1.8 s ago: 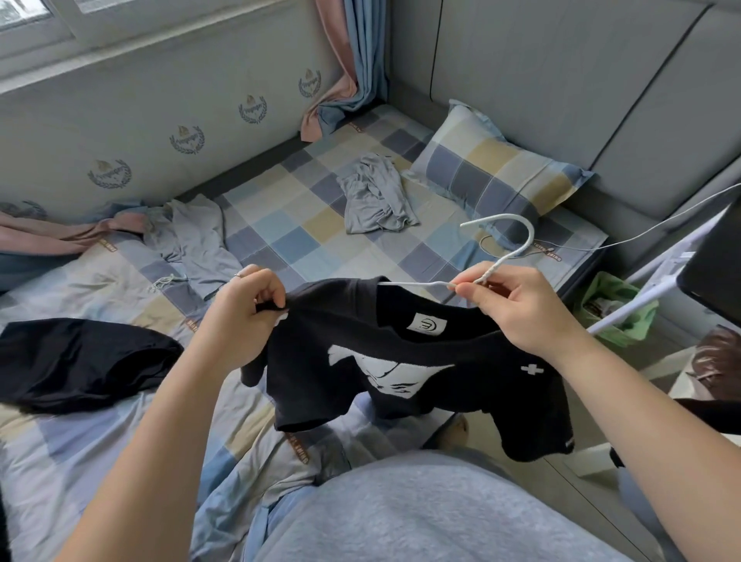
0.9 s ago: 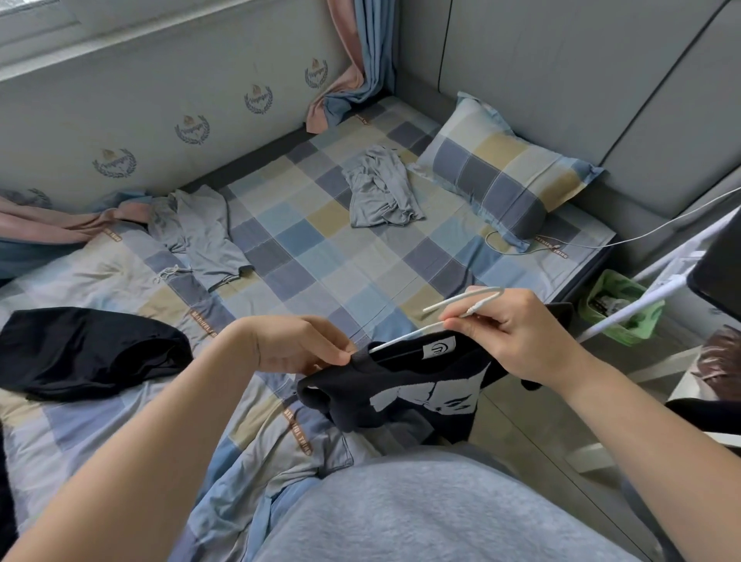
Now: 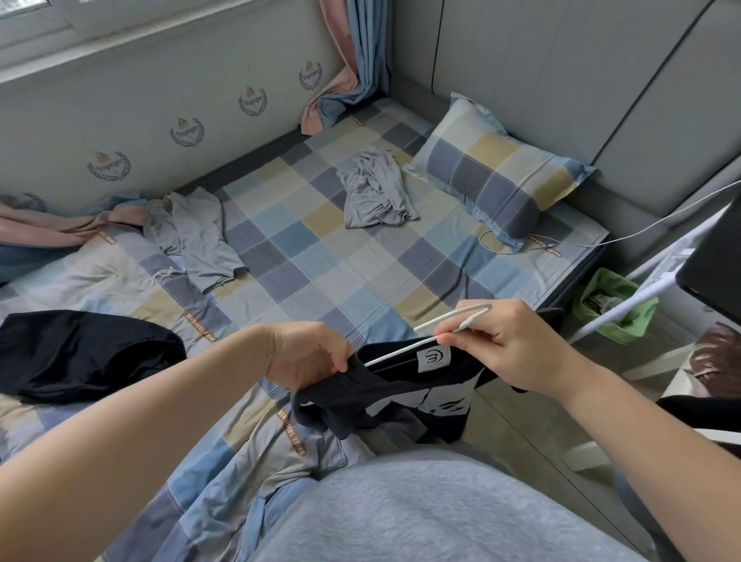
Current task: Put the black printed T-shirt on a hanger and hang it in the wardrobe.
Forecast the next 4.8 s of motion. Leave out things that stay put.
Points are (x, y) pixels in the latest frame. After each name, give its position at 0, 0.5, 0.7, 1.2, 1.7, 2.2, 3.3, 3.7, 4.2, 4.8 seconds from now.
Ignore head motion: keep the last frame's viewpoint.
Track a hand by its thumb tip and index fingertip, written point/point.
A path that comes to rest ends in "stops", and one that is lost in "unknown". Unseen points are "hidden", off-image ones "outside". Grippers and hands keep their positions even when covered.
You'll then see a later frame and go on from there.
black printed T-shirt: (405, 392) (415, 365) (417, 370) (407, 372) (400, 376) (378, 344) (383, 332) (439, 359) outside outside
white wire hanger: (455, 330) (471, 300) (472, 303) (479, 292) (456, 293) (386, 248) (390, 235) (471, 264) outside hidden
left hand: (342, 371)/(363, 386) (344, 306)/(352, 300) (343, 306)/(346, 289) (301, 315)/(308, 293) (334, 316)/(346, 303) (281, 278)/(287, 267) (293, 260)/(307, 250) (366, 268)/(384, 260) (637, 381)/(674, 391) outside
right hand: (441, 332)/(436, 332) (454, 304)/(448, 306) (453, 307)/(442, 306) (462, 298)/(454, 298) (436, 302)/(429, 306) (493, 342)/(489, 339) (513, 276)/(498, 270) (573, 345)/(563, 348) outside unknown

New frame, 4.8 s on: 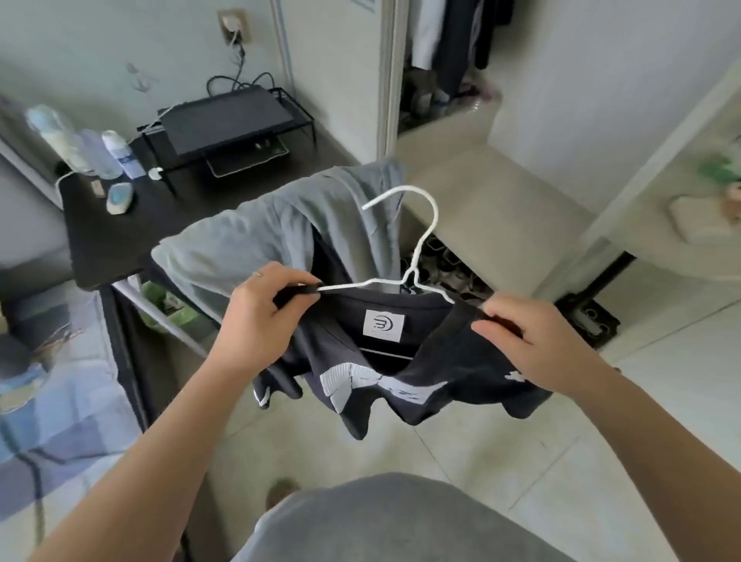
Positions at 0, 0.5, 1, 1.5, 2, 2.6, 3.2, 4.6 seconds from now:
black printed T-shirt: (394, 365) (503, 308) (509, 173) (530, 25) outside outside outside outside
white wire hanger: (412, 271) (564, 177) outside outside outside outside outside outside
left hand: (310, 297)/(321, 285) (455, 207)/(464, 188) (491, 108)/(504, 103) outside outside outside outside outside
right hand: (473, 320)/(489, 336) (574, 254)/(567, 264) (569, 64)/(561, 65) outside outside outside outside outside

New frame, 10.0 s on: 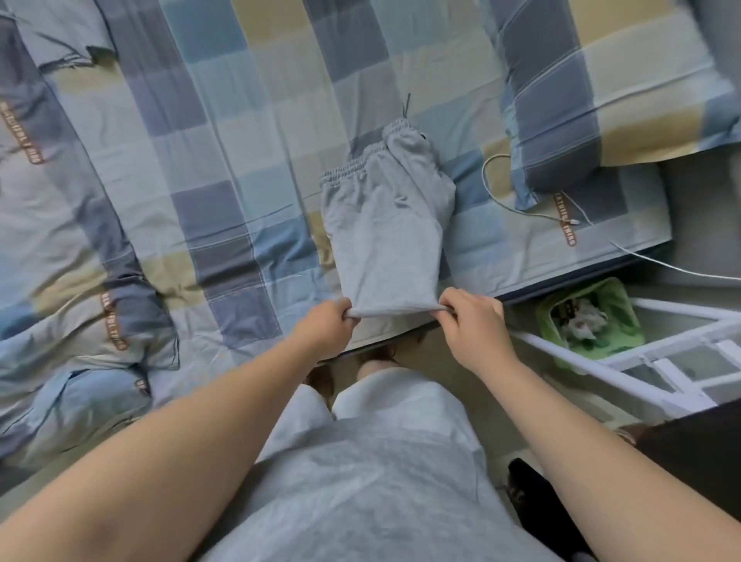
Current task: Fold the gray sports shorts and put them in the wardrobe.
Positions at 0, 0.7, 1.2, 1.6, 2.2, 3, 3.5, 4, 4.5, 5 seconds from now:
gray sports shorts: (388, 226) (81, 327) outside outside (30, 349) (93, 441) (45, 337) (16, 342) (171, 410) (134, 348)
left hand: (354, 313)/(348, 323) outside unknown
right hand: (440, 307)/(446, 316) outside outside (37, 257)/(88, 237) (184, 292)/(194, 328) unknown

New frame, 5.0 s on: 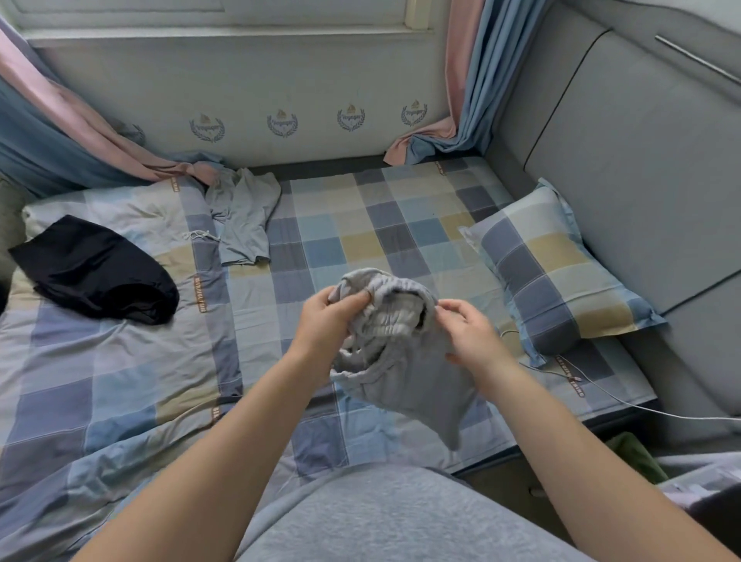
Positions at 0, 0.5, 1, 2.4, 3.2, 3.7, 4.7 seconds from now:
gray sports shorts: (399, 348) (333, 362) (387, 357) (333, 395) (364, 381) (364, 394) (356, 349)
left hand: (365, 302)/(368, 300) (358, 277)/(365, 285) (377, 294)/(352, 281) (338, 309)/(344, 308) (239, 370)/(249, 368) (243, 391)/(246, 383) (262, 327)/(263, 324)
right hand: (432, 308)/(432, 303) (359, 334)/(364, 287) (404, 278)/(395, 279) (344, 348)/(343, 331) (490, 346)/(481, 342) (485, 353)/(472, 340) (457, 302)/(462, 304)

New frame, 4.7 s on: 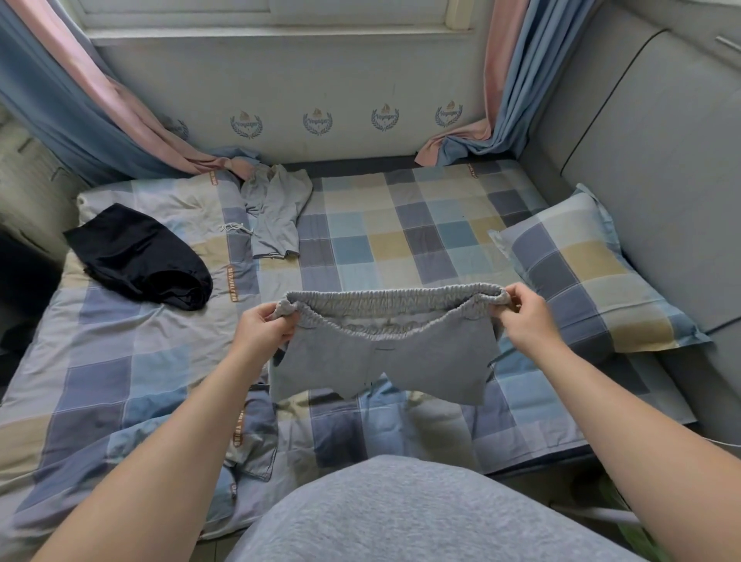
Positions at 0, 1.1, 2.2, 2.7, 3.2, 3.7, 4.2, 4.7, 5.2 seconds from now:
gray sports shorts: (388, 345) (390, 362) (467, 374) (462, 297) (450, 333) (433, 421) (433, 431) (431, 411) (425, 410)
left hand: (298, 317)/(299, 314) (380, 306)/(388, 297) (431, 358)/(426, 343) (417, 289)/(417, 280) (417, 352)/(422, 340) (422, 520)/(426, 511) (415, 492)/(419, 486) (402, 395)/(401, 391) (402, 413)/(372, 423)
right hand: (492, 304)/(497, 307) (414, 307)/(410, 304) (491, 352)/(477, 347) (482, 283)/(482, 269) (478, 346)/(477, 340) (480, 507)/(485, 499) (469, 479)/(469, 475) (443, 380)/(450, 380) (456, 395)/(482, 392)

